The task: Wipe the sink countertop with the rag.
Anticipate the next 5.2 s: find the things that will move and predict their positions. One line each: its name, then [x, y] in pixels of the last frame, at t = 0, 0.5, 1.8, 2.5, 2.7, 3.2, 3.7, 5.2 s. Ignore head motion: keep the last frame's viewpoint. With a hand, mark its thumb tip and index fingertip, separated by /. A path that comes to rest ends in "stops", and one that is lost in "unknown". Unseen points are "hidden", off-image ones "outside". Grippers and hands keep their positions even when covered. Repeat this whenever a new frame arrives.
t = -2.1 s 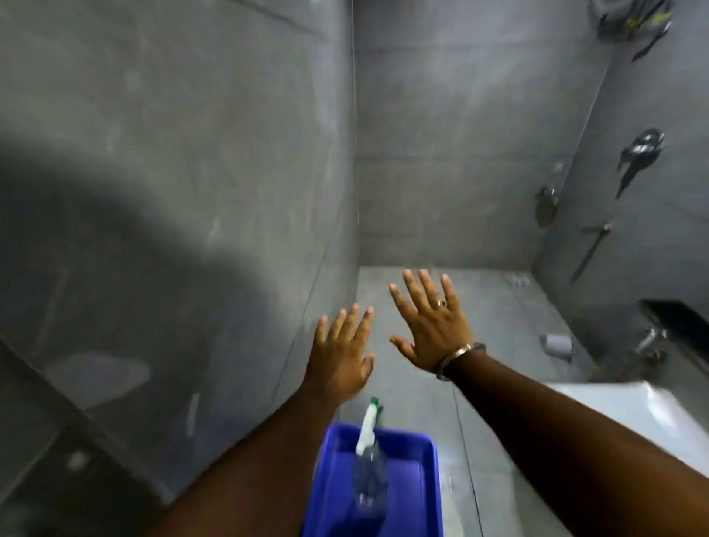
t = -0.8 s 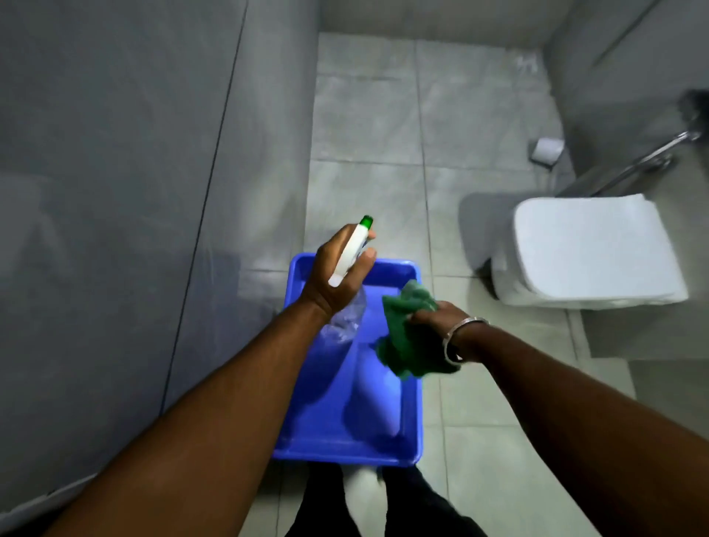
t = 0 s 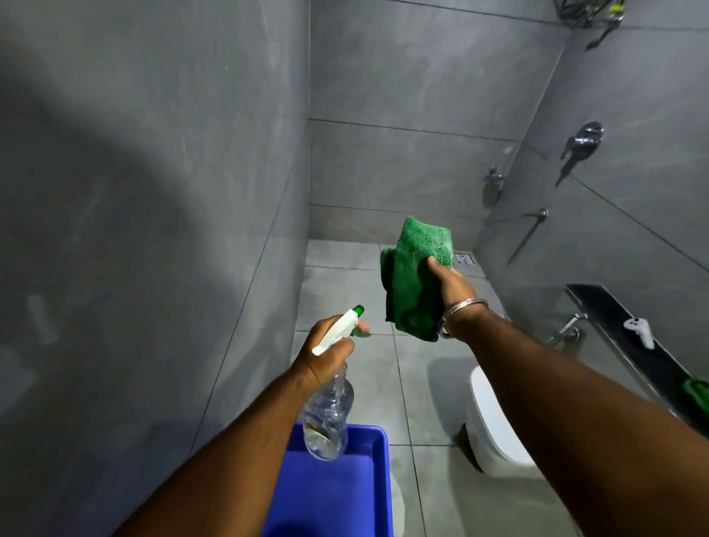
green rag: [417, 278] [412, 300] outside outside outside outside outside outside
clear spray bottle with white and green nozzle: [331, 393] [325, 412] [311, 459] stops
left hand: [349, 342]/[365, 330] [336, 376]/[339, 356] outside outside outside outside outside outside
right hand: [425, 259]/[419, 262] [419, 282]/[412, 287] outside outside outside outside outside outside

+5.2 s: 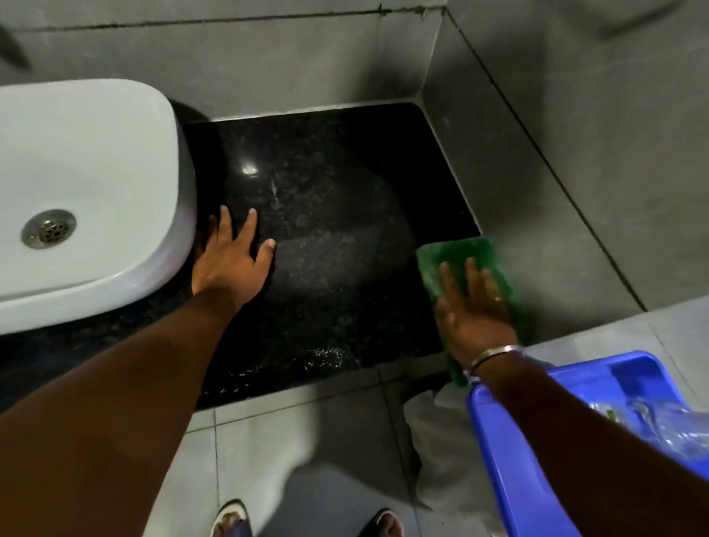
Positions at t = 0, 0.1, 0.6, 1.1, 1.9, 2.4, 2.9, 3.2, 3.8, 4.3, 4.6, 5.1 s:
green rag: [470, 299] [474, 297] [432, 325] [209, 362] [87, 396] outside outside outside outside outside outside outside
left hand: [268, 240]/[248, 210] [268, 239]/[249, 209] [265, 253]/[244, 217] outside outside outside outside outside outside outside outside outside
right hand: [444, 301]/[448, 269] [441, 296]/[453, 266] [405, 324]/[418, 292] [160, 391]/[177, 342] [34, 411]/[94, 361] outside outside outside outside outside outside outside

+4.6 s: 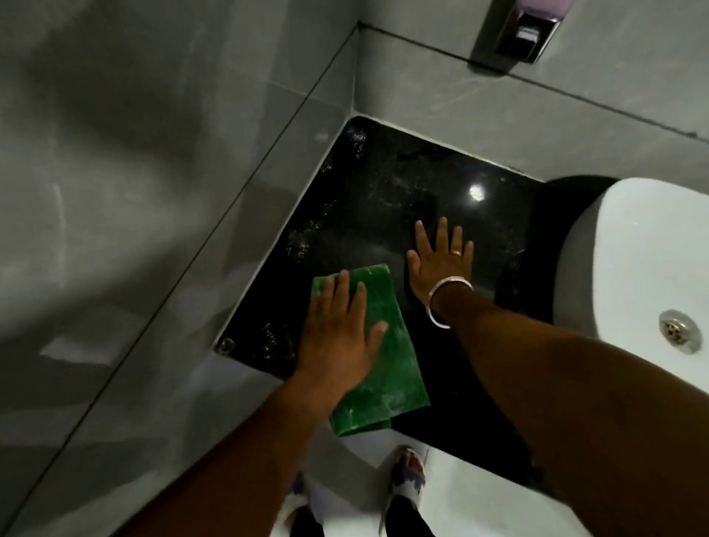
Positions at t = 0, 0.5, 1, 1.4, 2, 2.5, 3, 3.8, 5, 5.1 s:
green rag: [368, 348] [375, 212] [354, 228] [377, 169] [376, 179] [366, 191] [333, 273] [265, 350] [272, 350] [281, 350]
left hand: [380, 321]/[355, 282] [393, 203]/[384, 166] [365, 213]/[338, 175] [396, 149]/[367, 116] [385, 151]/[363, 128] [380, 170]/[349, 137] [350, 253]/[330, 215] [294, 358]/[284, 311] [289, 335]/[297, 304] [308, 341]/[312, 307]

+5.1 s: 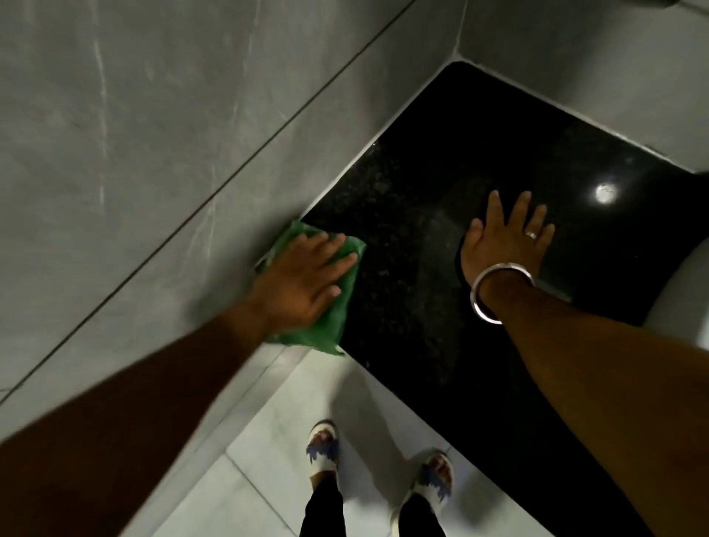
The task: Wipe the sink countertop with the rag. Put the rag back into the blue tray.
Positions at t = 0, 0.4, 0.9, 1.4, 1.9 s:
green rag: [311, 288] [410, 383] [399, 402] outside outside
left hand: [338, 286]/[352, 255] [399, 399]/[424, 359] [387, 388]/[380, 366] outside outside
right hand: [478, 226]/[498, 197] [452, 285]/[456, 268] [398, 396]/[409, 381] outside outside

